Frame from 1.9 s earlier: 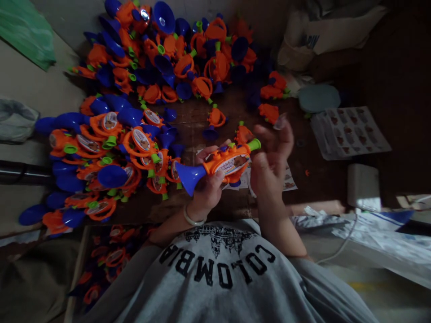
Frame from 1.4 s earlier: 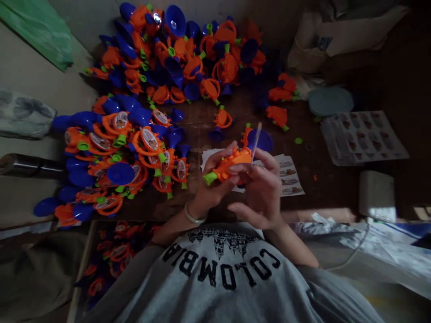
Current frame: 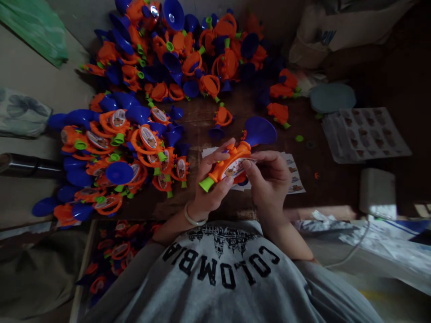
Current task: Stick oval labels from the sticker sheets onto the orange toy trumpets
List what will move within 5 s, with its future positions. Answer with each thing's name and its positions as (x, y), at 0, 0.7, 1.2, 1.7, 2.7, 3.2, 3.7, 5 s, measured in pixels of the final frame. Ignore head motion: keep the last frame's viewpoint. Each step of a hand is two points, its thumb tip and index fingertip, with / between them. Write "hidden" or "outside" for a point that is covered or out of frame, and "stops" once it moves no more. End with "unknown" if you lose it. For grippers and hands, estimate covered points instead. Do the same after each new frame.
orange toy trumpet with blue bell: (232, 161) (117, 132) (94, 135) (97, 143) stops
white sheet of oval stickers: hidden (230, 173) (230, 173) (226, 176) (213, 162) (211, 167) hidden (237, 177)
oval printed label: hidden hidden hidden hidden hidden (235, 155) (238, 205) hidden
left hand: (233, 178)/(228, 158) (155, 152)/(130, 135) (142, 145)/(125, 128) (222, 177)/(217, 189) (212, 173)/(209, 161) (208, 171)/(205, 158) unknown
right hand: (243, 161)/(247, 159) (246, 146)/(272, 121) (246, 151)/(252, 136) (237, 179)/(227, 175) (227, 182)/(223, 182) (230, 181)/(243, 165) (238, 207)/(236, 208) unknown

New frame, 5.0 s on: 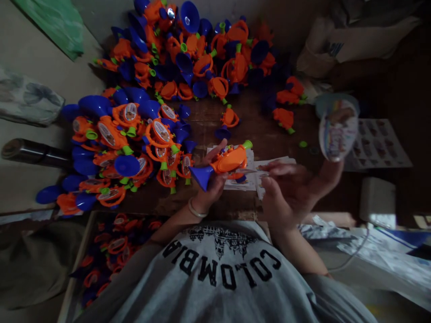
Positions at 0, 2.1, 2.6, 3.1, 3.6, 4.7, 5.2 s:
orange toy trumpet with blue bell: hidden hidden (232, 165) (232, 165) (235, 167) (231, 165) (207, 156)
oval printed label: hidden (306, 118) (287, 122) (259, 151) (237, 173) (233, 171) (212, 159)

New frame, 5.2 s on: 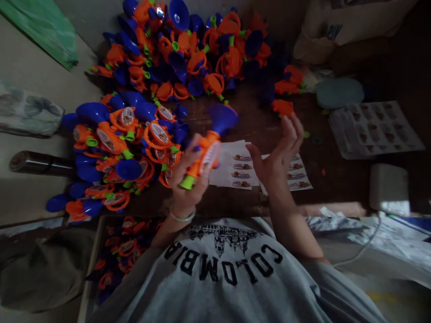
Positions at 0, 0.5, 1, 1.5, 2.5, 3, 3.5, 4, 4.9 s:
orange toy trumpet with blue bell: (205, 154) (126, 137) hidden hidden hidden hidden hidden hidden hidden
orange toy trumpet with blue bell: (158, 135) (158, 135) (180, 146) (197, 150) stops
white sheet of oval stickers: (232, 169) (232, 172) (232, 173) (231, 179) (227, 191) (219, 215) (228, 206) (237, 198) (234, 193)
left hand: (207, 172)/(199, 152) (152, 143)/(128, 123) (148, 149)/(126, 133) (153, 164)/(135, 151) (146, 182)/(114, 173) (220, 184)/(222, 172) (229, 175)/(236, 166) (237, 180)/(242, 173) (239, 176)/(241, 168)
right hand: (243, 150)/(271, 121) (239, 173)/(241, 151) (249, 165)/(253, 151) (247, 163)/(257, 149) (242, 169)/(247, 156) (229, 184)/(231, 183) (239, 180)/(233, 175) (246, 184)/(241, 185) (247, 183)/(242, 181)

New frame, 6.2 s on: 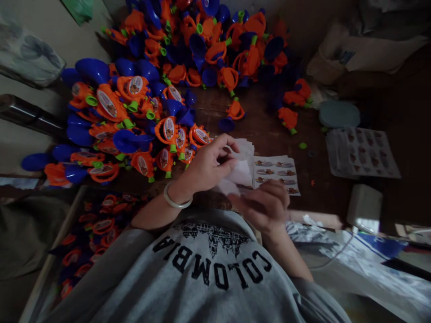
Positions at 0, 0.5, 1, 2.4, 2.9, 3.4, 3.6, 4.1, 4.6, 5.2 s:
orange toy trumpet with blue bell: (288, 118) (288, 118) (288, 118) (285, 114) (296, 121) (290, 122) (258, 147) (238, 160) stops
white sheet of oval stickers: (234, 177) (234, 177) (236, 176) (235, 160) stops
oval printed label: (229, 188) (255, 161) (249, 172) hidden (361, 94) (327, 92) (305, 107) (302, 137) (292, 135) (292, 136)
oval printed label: hidden hidden hidden hidden hidden hidden (284, 106) (255, 166) (249, 167) (248, 168)
left hand: (235, 162)/(236, 154) (240, 165)/(244, 159) (241, 162)/(244, 154) (245, 182)/(251, 165) (248, 177)/(252, 164) (247, 170)/(247, 157) (248, 166)/(248, 152) (240, 165)/(238, 147) (249, 176)/(242, 149) (247, 171)/(242, 149)
right hand: (236, 198)/(233, 205) (248, 185)/(265, 171) (252, 187)/(246, 182) (289, 128)/(307, 104) (301, 128)/(342, 106) (284, 126)/(323, 96) (255, 154)/(300, 116) (267, 166)/(310, 147) (257, 166)/(298, 144) (259, 166)/(299, 146)

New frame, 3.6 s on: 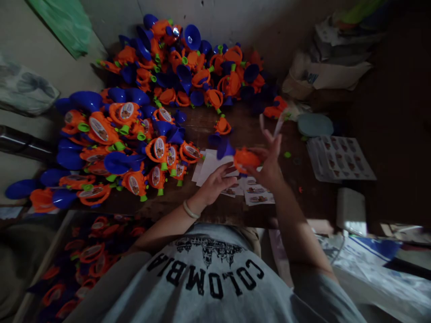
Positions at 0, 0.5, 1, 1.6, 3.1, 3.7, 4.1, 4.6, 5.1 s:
orange toy trumpet with blue bell: (245, 160) (227, 174) (229, 177) (228, 177) (232, 175) (228, 179) (228, 178) (225, 179) (179, 156)
oval printed label: (279, 124) (276, 152) (268, 150) (268, 152) (278, 164) (230, 187) (229, 186) (227, 185) hidden
oval printed label: (262, 123) (240, 180) (234, 181) (233, 183) hidden hidden hidden hidden hidden
left hand: (236, 178)/(236, 165) (226, 179)/(225, 162) (234, 191)/(227, 164) (232, 186)/(227, 164) (239, 203)/(229, 167) (229, 201)/(228, 167) (229, 196)/(228, 167) (227, 194)/(227, 172) (190, 171)/(184, 152)
right hand: (242, 166)/(276, 132) (250, 179)/(285, 161) (242, 179)/(274, 158) (243, 180)/(275, 160) (234, 194)/(264, 173) (238, 182)/(242, 180) (235, 181)/(239, 180) (233, 180)/(235, 178) (245, 171)/(268, 154)

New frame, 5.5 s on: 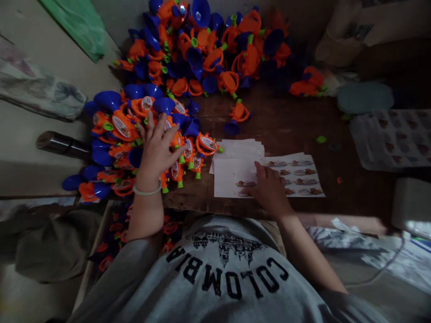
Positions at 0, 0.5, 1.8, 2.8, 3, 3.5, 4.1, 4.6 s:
white sheet of oval stickers: (236, 178) (232, 179) (232, 188) (235, 182) (236, 183) (243, 170) (238, 168) (238, 168)
oval printed label: (246, 183) hidden (267, 200) (270, 172) (276, 177) (263, 211) (270, 106) (236, 92)
oval printed label: (245, 193) hidden (245, 201) hidden hidden (252, 218) (254, 128) hidden
left hand: (189, 149)/(181, 128) (247, 180)/(249, 164) (228, 154)/(231, 149) (235, 160)/(239, 157) (233, 160)/(237, 158) (262, 154)/(263, 153) (257, 195)/(251, 169) (246, 182)/(246, 162)
right hand: (246, 185)/(255, 164) (248, 184)/(255, 167) (267, 207)/(273, 202) (262, 198)/(280, 181) (261, 199)/(280, 193) (263, 227)/(275, 228) (252, 142)/(274, 113) (238, 118)/(234, 102)

